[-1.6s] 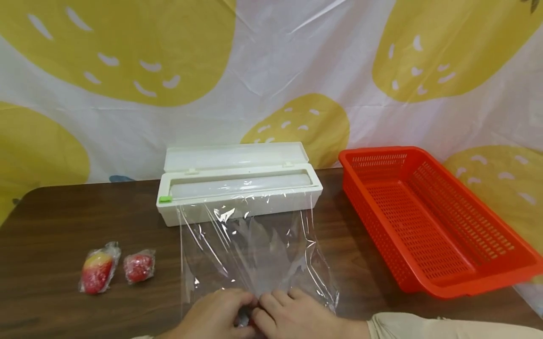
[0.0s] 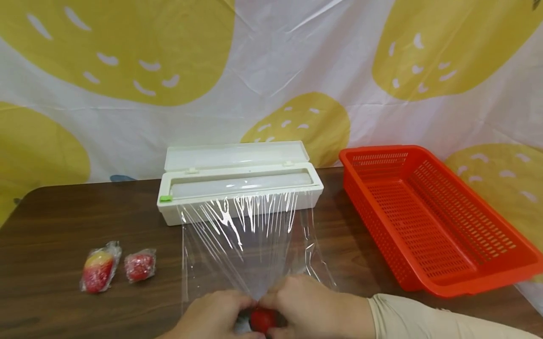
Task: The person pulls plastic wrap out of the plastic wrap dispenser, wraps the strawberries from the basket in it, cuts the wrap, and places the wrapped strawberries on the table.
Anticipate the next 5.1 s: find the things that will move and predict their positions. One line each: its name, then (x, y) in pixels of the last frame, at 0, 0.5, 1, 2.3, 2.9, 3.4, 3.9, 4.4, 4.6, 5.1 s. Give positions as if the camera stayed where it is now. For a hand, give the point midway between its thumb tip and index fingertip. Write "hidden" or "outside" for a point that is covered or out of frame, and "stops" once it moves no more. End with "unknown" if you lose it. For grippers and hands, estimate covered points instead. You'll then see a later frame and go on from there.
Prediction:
red strawberry: (263, 319) (266, 314) (267, 308) (265, 295) (268, 290) (265, 289) (265, 286) (264, 282) (265, 281) (268, 279)
clear plastic wrap sheet: (253, 256) (253, 256) (253, 253) (252, 250) (255, 251) (252, 251) (252, 238) stops
left hand: (259, 316) (266, 309) (268, 297) (262, 294) (232, 285) (205, 270) (261, 283) (264, 275) stops
right hand: (260, 312) (265, 297) (264, 284) (267, 289) (276, 284) (274, 279) (268, 276) (272, 270) (270, 271) (270, 256)

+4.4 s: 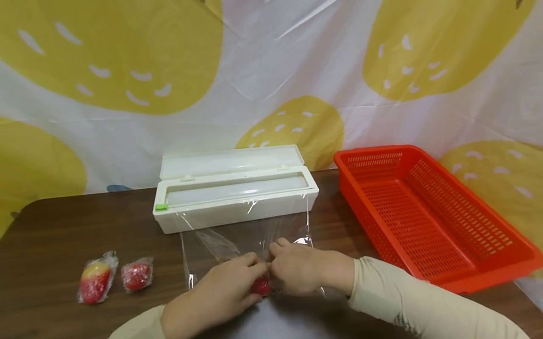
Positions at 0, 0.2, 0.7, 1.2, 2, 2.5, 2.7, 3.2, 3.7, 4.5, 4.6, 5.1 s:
red strawberry: (261, 286) (262, 285) (264, 283) (262, 278) (261, 268) (256, 261) (254, 258) (253, 252) (256, 246) (255, 237) (254, 238) (258, 234)
clear plastic wrap sheet: (248, 244) (248, 243) (248, 242) (248, 240) (248, 237) (248, 230) (248, 226) (249, 224) (248, 222) (251, 226) stops
left hand: (261, 279) (261, 277) (264, 276) (253, 275) (256, 267) (252, 259) (249, 258) (249, 251) (251, 245) (249, 235) (250, 234) (251, 229)
right hand: (270, 275) (268, 275) (267, 260) (263, 274) (258, 262) (258, 257) (256, 250) (256, 250) (258, 246) (257, 231) (258, 230) (255, 227)

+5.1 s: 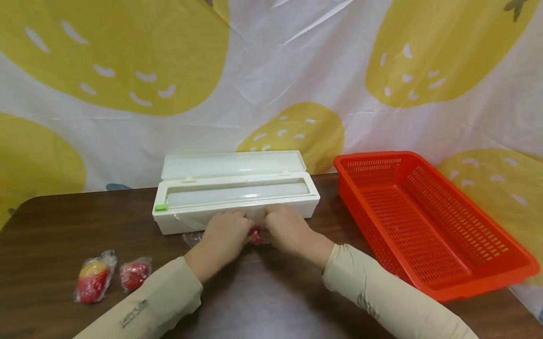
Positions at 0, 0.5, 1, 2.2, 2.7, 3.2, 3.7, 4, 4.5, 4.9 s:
red strawberry: (257, 235) (253, 233) (255, 239) (247, 239) (253, 234) (253, 234) (253, 234) (253, 234) (253, 234) hidden
clear plastic wrap sheet: (254, 230) (252, 229) (253, 234) (240, 237) (263, 231) stops
left hand: (250, 231) (241, 233) (252, 239) (233, 229) (178, 211) (172, 208) (172, 209) (170, 210) (173, 209) (182, 210)
right hand: (254, 229) (253, 228) (255, 237) (245, 225) (189, 199) (168, 204) (166, 206) (164, 203) (168, 204) (210, 198)

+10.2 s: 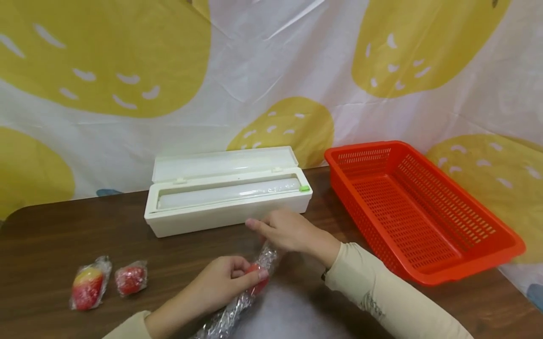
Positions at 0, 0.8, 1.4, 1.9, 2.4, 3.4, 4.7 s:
red strawberry: (256, 276) (258, 289) (242, 278) (240, 277) (219, 255) (209, 241) (217, 313)
clear plastic wrap sheet: (249, 287) (257, 289) (242, 275) (240, 272) (221, 277) (212, 274) (225, 304)
left hand: (258, 269) (264, 282) (246, 268) (238, 266) (219, 248) (213, 233) (217, 294)
right hand: (255, 228) (257, 221) (251, 206) (244, 227) (232, 277) (198, 305) (235, 257)

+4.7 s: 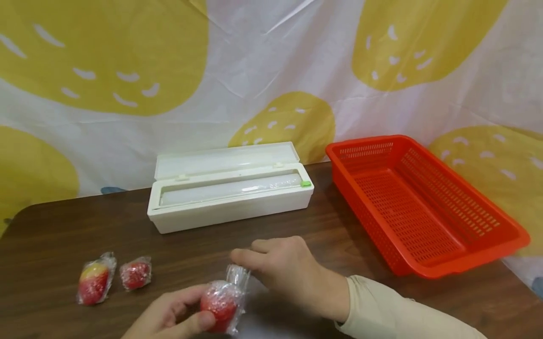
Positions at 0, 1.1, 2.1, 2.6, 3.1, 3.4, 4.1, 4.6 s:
red strawberry: (220, 307) hidden (238, 317) (221, 301) (226, 298) (232, 300) (232, 289) (225, 288)
clear plastic wrap sheet: (227, 298) (236, 298) (238, 315) (220, 299) (229, 296) (233, 298) (232, 284) (225, 284)
right hand: (237, 252) (233, 270) (230, 287) (221, 306) unknown

